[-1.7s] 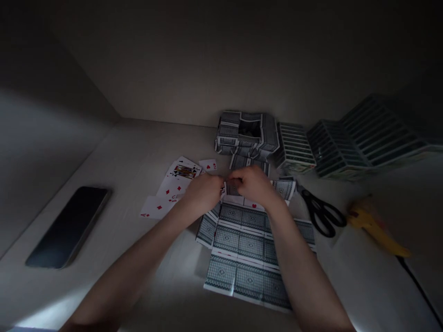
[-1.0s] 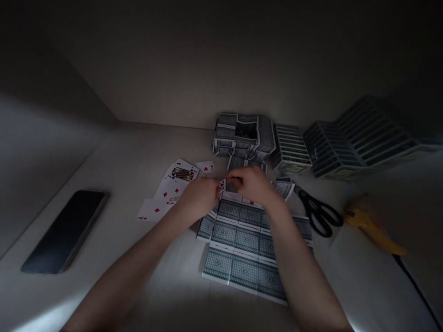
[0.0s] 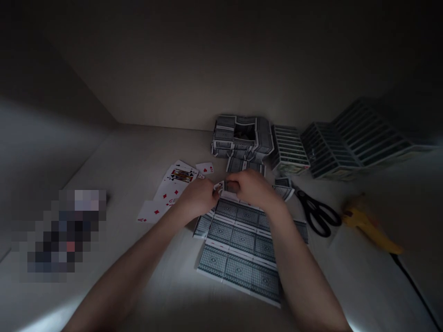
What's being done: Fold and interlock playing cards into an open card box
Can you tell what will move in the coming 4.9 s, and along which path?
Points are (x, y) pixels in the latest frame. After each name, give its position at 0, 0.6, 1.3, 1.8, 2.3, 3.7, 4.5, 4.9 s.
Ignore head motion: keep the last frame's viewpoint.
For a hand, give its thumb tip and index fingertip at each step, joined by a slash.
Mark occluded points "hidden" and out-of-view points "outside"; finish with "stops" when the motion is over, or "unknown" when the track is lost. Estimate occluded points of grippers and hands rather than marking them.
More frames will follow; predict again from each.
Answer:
sheet of joined playing cards: (244, 238) (242, 238) (242, 238) (238, 233) (234, 233) (239, 229) (242, 230) (229, 231)
left hand: (218, 191)/(212, 196) (217, 187)/(214, 191) (217, 188)/(214, 190) (213, 192)/(212, 192) (210, 192)/(209, 193) (255, 257)/(249, 211) (257, 213)/(250, 203) (259, 194)/(262, 188)
right hand: (233, 186)/(227, 188) (233, 187)/(226, 189) (229, 186)/(224, 186) (238, 183)/(227, 180) (235, 184)/(225, 181) (258, 189)/(260, 194) (270, 201)/(267, 202) (262, 199)/(260, 196)

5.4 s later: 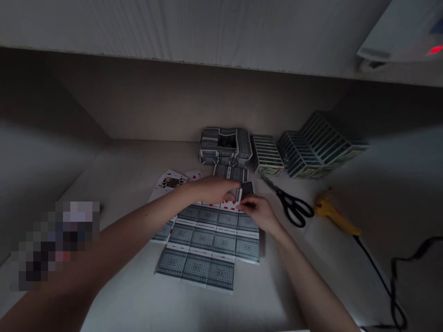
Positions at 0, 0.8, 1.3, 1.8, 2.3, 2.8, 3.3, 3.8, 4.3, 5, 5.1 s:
sheet of joined playing cards: (206, 236) (208, 237) (218, 212) (214, 224) (214, 225) (218, 222) (219, 223) (221, 212) (215, 227) (209, 258) (210, 258)
left hand: (233, 199)/(234, 196) (219, 196)/(235, 191) (198, 193)/(200, 181) (191, 190)/(188, 192) (193, 193)/(192, 194) (195, 204)/(191, 208) (192, 217)/(191, 219) (183, 223)/(180, 230) (183, 196)/(187, 202) (198, 200)/(207, 196) (201, 200)/(209, 196)
right hand: (238, 206)/(237, 207) (244, 207)/(241, 198) (266, 190)/(248, 201) (236, 215)/(238, 204) (236, 214)/(238, 204) (237, 210)/(240, 200) (237, 210)/(240, 199) (254, 197)/(248, 197) (262, 196)/(261, 200) (216, 213)/(212, 198) (217, 206)/(212, 202)

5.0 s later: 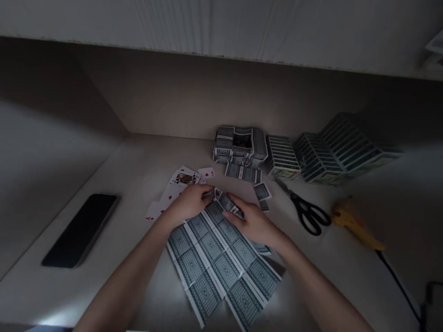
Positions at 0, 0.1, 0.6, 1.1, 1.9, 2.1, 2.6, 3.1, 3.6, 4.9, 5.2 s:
sheet of joined playing cards: (220, 256) (221, 256) (220, 253) (219, 254) (224, 254) (227, 254) (231, 234) (233, 234) (235, 239) (232, 242) (233, 244)
left hand: (211, 198)/(220, 194) (214, 198)/(222, 195) (215, 196)/(221, 196) (217, 198)/(225, 198) (218, 199)/(217, 203) (220, 199)/(220, 201) (214, 194)/(224, 179) (220, 181)/(226, 184) (218, 187)/(224, 186) (220, 189)/(225, 192) (212, 191)/(216, 189)
right hand: (230, 212)/(226, 196) (230, 205)/(225, 200) (230, 203)/(225, 198) (233, 205)/(225, 197) (228, 200)/(220, 189) (228, 192)/(220, 188) (252, 205)/(245, 183) (242, 199)/(230, 193) (243, 192)/(237, 186) (243, 204)/(239, 199) (240, 201)/(240, 199)

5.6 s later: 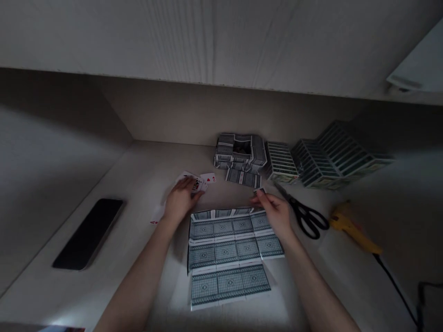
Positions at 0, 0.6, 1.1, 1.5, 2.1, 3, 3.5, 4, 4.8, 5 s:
sheet of joined playing cards: (230, 253) (227, 252) (228, 251) (228, 255) (229, 262) (227, 255) (223, 252) (216, 253) (223, 244) (227, 245)
spade face card: (188, 182) (189, 184) (203, 174) (238, 191) (264, 198) (263, 196) (256, 201) (243, 208) (248, 198) (249, 196)
left hand: (202, 192)/(198, 180) (196, 186)/(192, 186) (199, 189)/(205, 181) (223, 206)/(234, 201) (243, 219)/(243, 214) (233, 209)/(239, 204) (238, 211)/(239, 207) unknown
right hand: (259, 193)/(253, 200) (252, 201)/(253, 212) (254, 196)/(249, 205) (255, 202)/(250, 210) (258, 202)/(261, 194) (266, 202)/(264, 201) (262, 204)/(258, 203) (261, 212)/(250, 206) (255, 207)/(251, 195) (255, 209)/(257, 188)

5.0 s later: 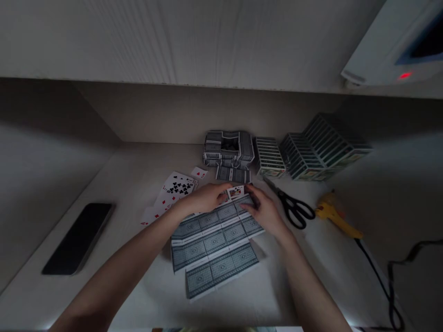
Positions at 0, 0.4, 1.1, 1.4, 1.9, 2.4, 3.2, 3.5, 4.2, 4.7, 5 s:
sheet of joined playing cards: (216, 242) (219, 244) (220, 249) (222, 253) (221, 251) stops
spade face card: (236, 193) (238, 195) (229, 204) (227, 208) hidden hidden hidden (235, 200) (236, 200) (230, 193) (230, 200)
left hand: (228, 197)/(235, 193) (231, 198)/(235, 196) (222, 198)/(223, 200) (222, 198)/(223, 199) (227, 198)/(223, 203) (229, 196)/(224, 200) (231, 203)/(226, 200) (225, 209)/(235, 192) (233, 200)/(231, 199) (228, 192)/(225, 196) (224, 204)/(225, 190)
right hand: (243, 205)/(245, 184) (240, 199)/(240, 191) (229, 216)/(227, 193) (225, 221)/(223, 193) (217, 227)/(216, 198) (232, 198)/(228, 198) (234, 201)/(230, 202) (244, 204)/(244, 188) (246, 208)/(244, 203) (245, 205)/(243, 198) (241, 202)/(241, 199)

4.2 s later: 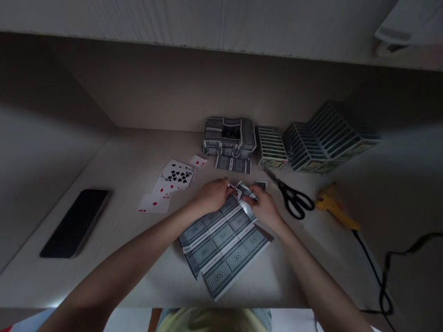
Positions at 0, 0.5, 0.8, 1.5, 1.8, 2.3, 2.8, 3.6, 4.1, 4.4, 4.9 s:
spade face card: (235, 190) (229, 182) (229, 189) (216, 187) (216, 187) (216, 187) (216, 187) (209, 181) (209, 181) (208, 182) (215, 183)
left hand: (233, 190)/(230, 188) (227, 182)/(224, 186) (223, 193)/(224, 179) (225, 254)/(237, 215) (227, 250)/(235, 212) unknown
right hand: (245, 198)/(243, 193) (244, 195)/(243, 188) (241, 192)/(240, 189) (227, 183)/(234, 183) (223, 181)/(229, 180) (223, 177)/(230, 178) (227, 179)/(226, 178) (229, 183)/(229, 180) (229, 183)/(230, 180) (230, 183)/(229, 180) (227, 186)/(220, 184)

